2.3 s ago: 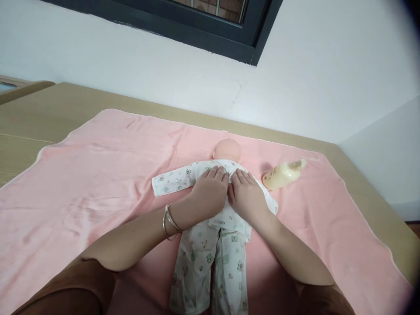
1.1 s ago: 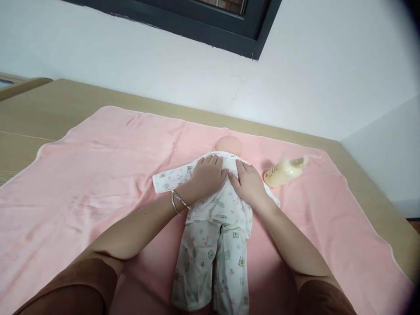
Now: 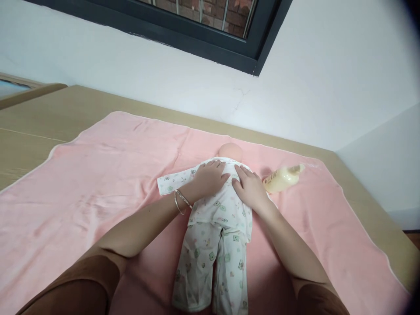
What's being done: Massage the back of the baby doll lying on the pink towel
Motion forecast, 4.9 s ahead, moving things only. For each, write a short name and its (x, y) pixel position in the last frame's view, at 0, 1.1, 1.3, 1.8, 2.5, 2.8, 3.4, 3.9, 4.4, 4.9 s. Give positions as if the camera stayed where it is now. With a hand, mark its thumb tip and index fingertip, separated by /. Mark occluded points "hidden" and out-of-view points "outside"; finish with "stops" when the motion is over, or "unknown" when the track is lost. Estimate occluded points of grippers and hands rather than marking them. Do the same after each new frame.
left hand: (228, 173)/(225, 166) (228, 184)/(228, 177) (227, 187)/(228, 182) (231, 178)/(227, 168) (231, 179)/(225, 164) (224, 190)/(229, 175) (227, 185)/(228, 173) (224, 193)/(230, 178) (229, 175)/(226, 166) (229, 172)/(227, 164)
right hand: (235, 178)/(235, 165) (235, 184)/(231, 172) (234, 186)/(231, 176) (234, 178)/(234, 166) (234, 178)/(235, 165) (234, 188)/(232, 176) (234, 184)/(233, 175) (233, 188)/(232, 178) (233, 178)/(237, 168) (233, 177)/(234, 166)

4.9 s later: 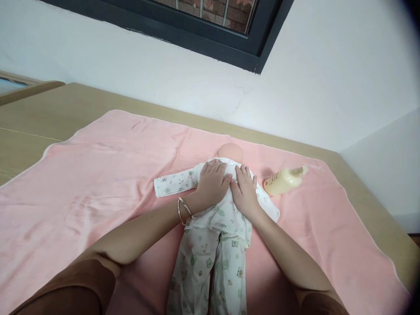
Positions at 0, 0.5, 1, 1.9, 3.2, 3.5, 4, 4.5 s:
left hand: (228, 174)/(227, 165) (222, 166)/(229, 169) (221, 167)/(228, 162) (225, 176)/(225, 164) (282, 154)/(293, 164) (280, 158)/(295, 169) (260, 186)/(277, 200) (245, 167)/(281, 182)
right hand: (233, 179)/(234, 167) (226, 186)/(223, 169) (226, 187)/(223, 170) (231, 180)/(229, 166) (322, 171)/(307, 157) (311, 173)/(295, 167) (288, 174)/(286, 156) (236, 222)/(249, 181)

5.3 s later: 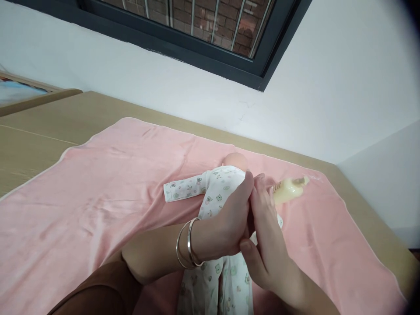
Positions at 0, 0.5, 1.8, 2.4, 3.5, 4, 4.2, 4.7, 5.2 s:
baby doll in white patterned pajamas: (222, 231) (222, 231) (222, 231) (227, 223) (221, 225) stops
left hand: (250, 170)/(277, 182) (250, 174)/(268, 166) unknown
right hand: (241, 238)/(259, 189) (252, 226)/(263, 183) (267, 238)/(276, 188) (255, 181)/(248, 168) (229, 194)/(235, 178) (236, 188)/(246, 179) (237, 182)/(242, 179) (240, 192)/(241, 181) (239, 192)/(239, 183)

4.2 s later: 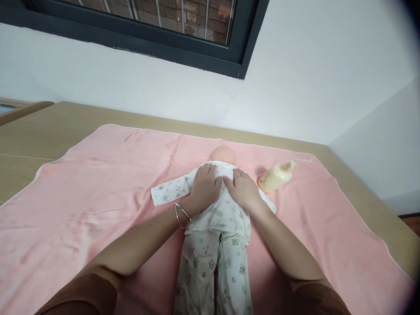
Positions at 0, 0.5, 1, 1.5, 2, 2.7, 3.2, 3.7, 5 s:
left hand: (218, 177)/(217, 167) (220, 183)/(218, 180) (220, 186)/(222, 176) (220, 177)/(217, 169) (219, 177)/(217, 179) (219, 175)/(216, 174) (219, 176)/(216, 174) (223, 178)/(217, 170) (221, 182)/(221, 170)
right hand: (225, 176)/(231, 172) (228, 185)/(230, 175) (227, 186)/(227, 177) (226, 176)/(229, 173) (225, 180)/(229, 176) stops

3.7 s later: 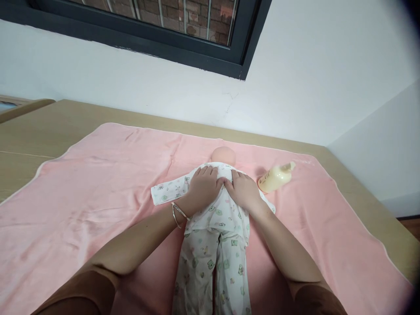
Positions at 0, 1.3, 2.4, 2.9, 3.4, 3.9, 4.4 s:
left hand: (222, 178)/(217, 171) (221, 182)/(221, 170) (224, 187)/(223, 175) (219, 184)/(216, 171) (218, 179)/(215, 166) stops
right hand: (225, 178)/(230, 176) (227, 180)/(231, 171) (226, 186)/(230, 173) (225, 184)/(231, 172) (226, 179)/(231, 169) stops

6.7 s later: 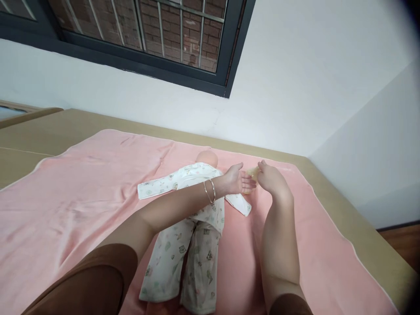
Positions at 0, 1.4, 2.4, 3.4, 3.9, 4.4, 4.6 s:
left hand: (242, 164)/(254, 177) (201, 166)/(228, 163) (203, 179)/(222, 174) (189, 164)/(197, 167) (197, 170)/(200, 169) (199, 173)/(204, 169) (200, 175)/(203, 170)
right hand: (262, 173)/(256, 168) (190, 205)/(195, 169) (187, 208)/(178, 181) (194, 186)/(190, 176) (191, 191)/(188, 180) (199, 183)/(205, 171) (203, 181)/(208, 171)

